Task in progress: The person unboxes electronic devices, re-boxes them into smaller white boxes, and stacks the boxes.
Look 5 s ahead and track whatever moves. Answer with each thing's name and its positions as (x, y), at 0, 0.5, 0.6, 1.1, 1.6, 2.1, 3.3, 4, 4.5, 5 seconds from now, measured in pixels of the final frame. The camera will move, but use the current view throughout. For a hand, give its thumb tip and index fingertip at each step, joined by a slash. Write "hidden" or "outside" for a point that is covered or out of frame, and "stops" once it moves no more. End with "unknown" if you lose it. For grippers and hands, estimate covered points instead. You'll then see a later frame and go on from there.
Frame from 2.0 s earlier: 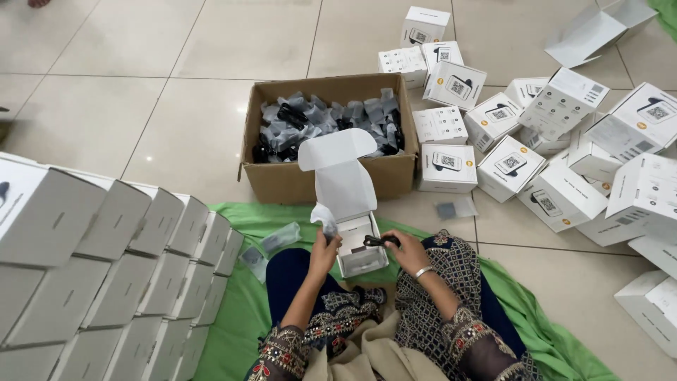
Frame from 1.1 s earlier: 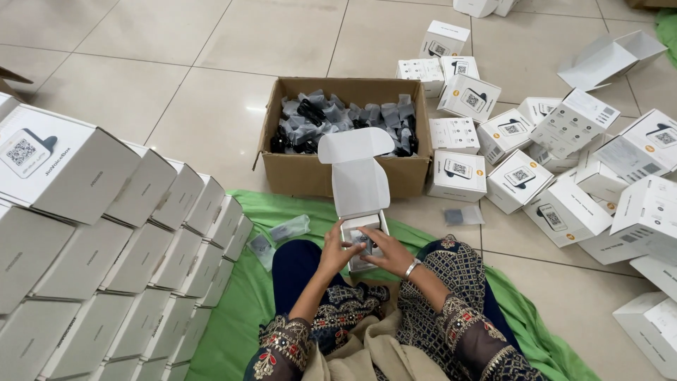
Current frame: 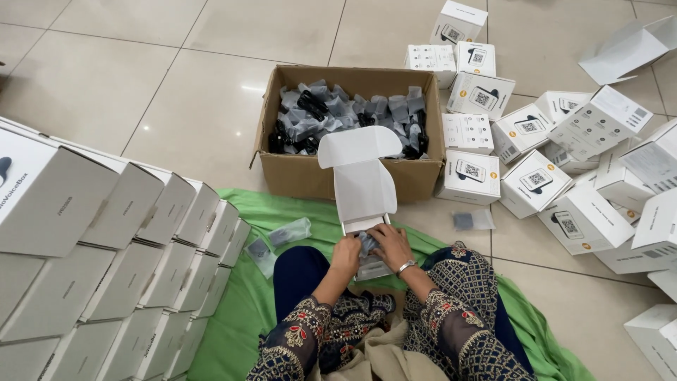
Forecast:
left hand: (353, 256)/(356, 250) (351, 253)/(353, 247) (351, 252)/(353, 245) (351, 247)/(353, 240) (357, 252)/(344, 230) (352, 223)/(335, 211) (324, 223)/(338, 210) (343, 220)/(340, 222) (354, 247)/(345, 245) (348, 232)/(349, 232)
right hand: (372, 252)/(368, 231) (371, 249)/(367, 231) (371, 249)/(367, 232) (369, 268)/(363, 234) (364, 249)/(365, 234) (372, 257)/(388, 211) (420, 238)/(413, 232) (425, 230)/(411, 227) (388, 252)/(398, 244) (391, 239)/(388, 232)

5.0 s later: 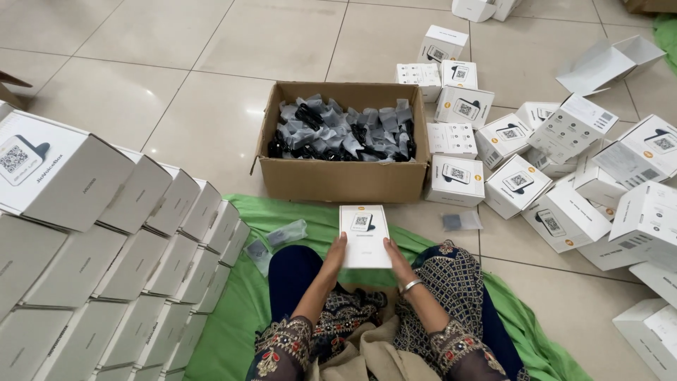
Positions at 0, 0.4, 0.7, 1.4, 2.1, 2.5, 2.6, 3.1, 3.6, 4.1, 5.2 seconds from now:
white product box: (364, 237) (368, 229) (363, 215) (343, 212) outside outside outside outside hidden hidden hidden
white product box: (456, 180) (456, 180) (456, 180) (456, 180) (456, 180) (456, 180) (456, 180) (456, 180) (456, 180) (452, 181) (364, 240)
left hand: (343, 235)/(344, 237) (344, 208)/(343, 209) (347, 229)/(338, 203) (330, 246)/(328, 209) outside outside outside outside (411, 161)/(403, 135) (442, 188)/(434, 174) (346, 242)/(341, 250)
right hand: (383, 240)/(381, 236) (398, 215)/(395, 215) (380, 221)/(389, 204) (364, 252)/(376, 208) (8, 121)/outside (11, 116)/outside (15, 117)/outside (111, 135)/(67, 61) (414, 158)/(429, 133) (462, 212)/(453, 160) (373, 263)/(402, 226)

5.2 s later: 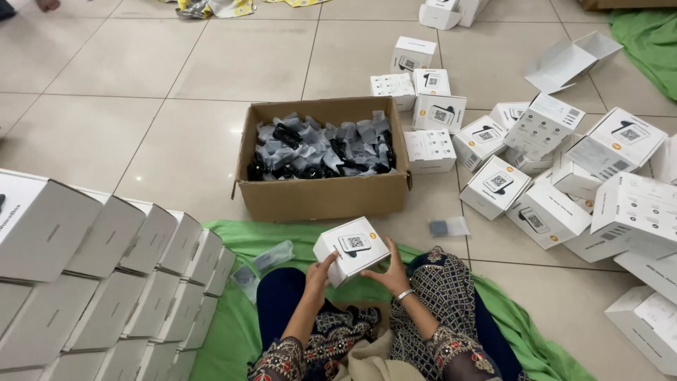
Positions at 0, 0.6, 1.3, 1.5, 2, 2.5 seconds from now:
white product box: (351, 251) (352, 255) (353, 254) (351, 253) (359, 262) (366, 265)
left hand: (333, 254)/(329, 263) (330, 269)/(318, 272) (358, 259)/(362, 255) (354, 256)/(358, 252) (356, 227)/(367, 226) (361, 253)/(356, 248)
right hand: (361, 273)/(387, 234) (372, 264)/(394, 242) (349, 302)/(350, 273) (342, 295)/(344, 267) (358, 303)/(359, 289) (370, 305)/(357, 280)

